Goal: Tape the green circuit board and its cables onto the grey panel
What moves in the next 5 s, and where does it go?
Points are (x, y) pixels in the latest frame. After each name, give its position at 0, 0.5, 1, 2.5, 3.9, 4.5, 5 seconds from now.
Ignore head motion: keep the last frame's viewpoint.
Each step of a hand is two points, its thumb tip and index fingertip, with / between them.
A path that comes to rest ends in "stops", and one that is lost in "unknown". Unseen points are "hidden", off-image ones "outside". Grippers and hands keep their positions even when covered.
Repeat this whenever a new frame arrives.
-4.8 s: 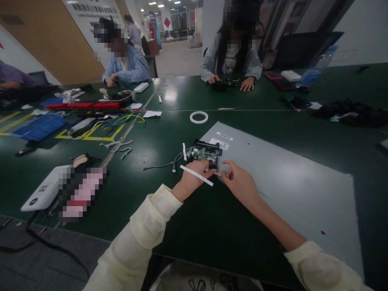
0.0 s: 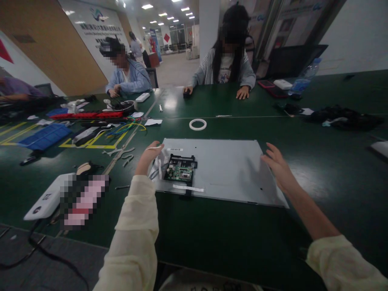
green circuit board in black frame with cables: (180, 171) (180, 171) (180, 171) (202, 181) (203, 178) (203, 172) (205, 169)
white tape strip: hidden (143, 165) (142, 168) (177, 183) (177, 169) (178, 171) (184, 176)
right hand: (260, 155)/(268, 144) (257, 164)/(262, 151) (251, 170)/(253, 156) (245, 172)/(248, 159) (215, 191)/(214, 162) (213, 181)/(215, 154) (216, 175)/(217, 152)

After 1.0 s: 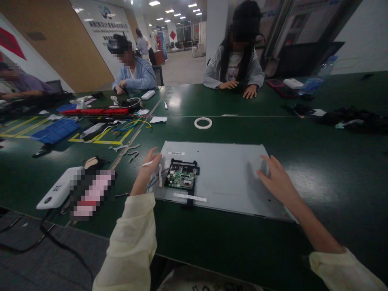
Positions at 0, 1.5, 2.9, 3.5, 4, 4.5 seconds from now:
green circuit board in black frame with cables: (182, 176) (210, 179) (209, 177) (209, 170) (211, 168) (212, 168)
white tape strip: (147, 164) (182, 180) (182, 167) (183, 169) (189, 174) (190, 174)
left hand: (162, 155)/(158, 149) (205, 192)/(204, 159) (192, 156)/(193, 152) (193, 158)/(195, 153) (204, 165)/(208, 158) (211, 178)/(211, 162)
right hand: (258, 170)/(260, 156) (252, 173)/(254, 159) (220, 190)/(220, 161) (219, 180)/(222, 153) (221, 175)/(224, 151) (219, 179)/(221, 153)

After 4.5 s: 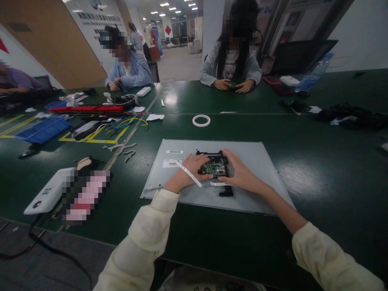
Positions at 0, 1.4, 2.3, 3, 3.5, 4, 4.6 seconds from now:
white tape strip: (189, 173) (174, 161) (168, 158) (167, 160) (178, 167) (174, 163) (162, 155)
white tape strip: hidden (188, 171) (190, 165) (195, 166) (206, 174) (207, 169) (187, 158)
left hand: (212, 177)/(211, 161) (185, 159)/(186, 159) (189, 153)/(187, 152) (193, 154)/(189, 151) (206, 161)/(204, 158) (200, 157)/(202, 158) (185, 151)/(182, 156)
right hand: (220, 178)/(221, 150) (219, 176)/(221, 151) (228, 168)/(223, 157) (220, 175)/(216, 165) (210, 182)/(207, 171) (212, 182)/(209, 174) (211, 187)/(205, 178)

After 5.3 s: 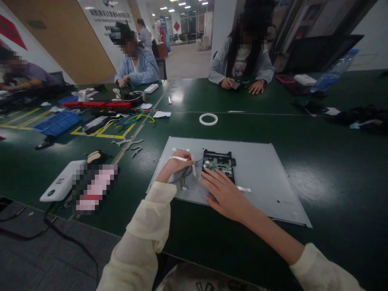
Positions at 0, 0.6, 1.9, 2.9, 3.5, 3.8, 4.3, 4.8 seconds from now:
white tape strip: (178, 158) (178, 161) (168, 158) (178, 163) (182, 163) (196, 173) (201, 182) (210, 190)
white tape strip: (241, 188) (241, 188) (241, 188) (241, 188) (241, 188) (231, 185) (231, 184) (235, 180)
white tape strip: (194, 167) (194, 166) (193, 159) stops
left hand: (194, 163)/(191, 164) (194, 163)/(191, 163) (194, 154)/(191, 157) (192, 159)/(191, 161) (195, 153)/(192, 159) (211, 162)/(206, 168) (221, 168)/(221, 171) (236, 183)/(229, 187)
right hand: (206, 197)/(198, 181) (192, 194)/(190, 177) (198, 189)/(192, 180) (197, 190)/(192, 179) (249, 178)/(245, 173) (244, 183)/(246, 187) (243, 186)/(243, 190) (245, 182)/(245, 185)

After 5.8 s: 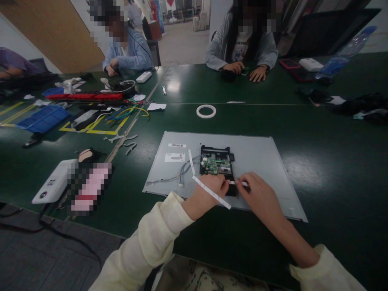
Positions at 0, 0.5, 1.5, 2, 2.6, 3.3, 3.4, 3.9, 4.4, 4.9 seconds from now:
white tape strip: (212, 192) (210, 191) (209, 193) (208, 190) (229, 155) (224, 152) (223, 151) (238, 144) (238, 157) (230, 150)
left hand: (227, 181)/(221, 185) (224, 181)/(218, 182) (221, 183)/(219, 183) (209, 168)/(209, 172) (220, 136)/(223, 158) (222, 132)/(219, 150) (225, 138)/(217, 152) (242, 144)/(231, 153) (241, 152)/(233, 152) (222, 134)/(216, 129)
right hand: (238, 182)/(241, 186) (242, 180)/(248, 182) (224, 208)/(220, 213) (229, 210)/(230, 216) (244, 166)/(243, 174) (236, 165)/(233, 170) (235, 165)/(232, 170) (259, 155)/(250, 146) (238, 162)/(233, 171) (240, 159)/(234, 165)

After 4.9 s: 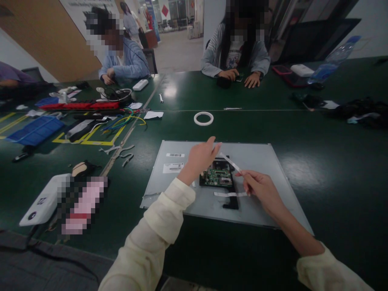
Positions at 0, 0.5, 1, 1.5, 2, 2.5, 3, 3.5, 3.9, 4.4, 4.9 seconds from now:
white tape strip: (230, 161) (228, 162) (230, 164) (232, 170) (227, 168) (222, 166) (227, 162) (229, 165) (230, 167) (228, 164) (228, 164)
left hand: (221, 145)/(214, 139) (217, 147)/(219, 147) (220, 161)/(227, 153) (237, 165)/(225, 168) (242, 171)/(226, 173) (220, 146)/(210, 154) (221, 148)/(220, 150) (220, 160)/(226, 157) stops
right hand: (241, 171)/(235, 176) (235, 170)/(230, 175) (236, 172)/(231, 176) (234, 173)/(229, 179) (250, 166)/(244, 159) (231, 175)/(231, 181) (233, 169)/(231, 174) (233, 171)/(232, 175) (236, 171)/(234, 179) (235, 174)/(238, 179) (236, 176)/(240, 181)

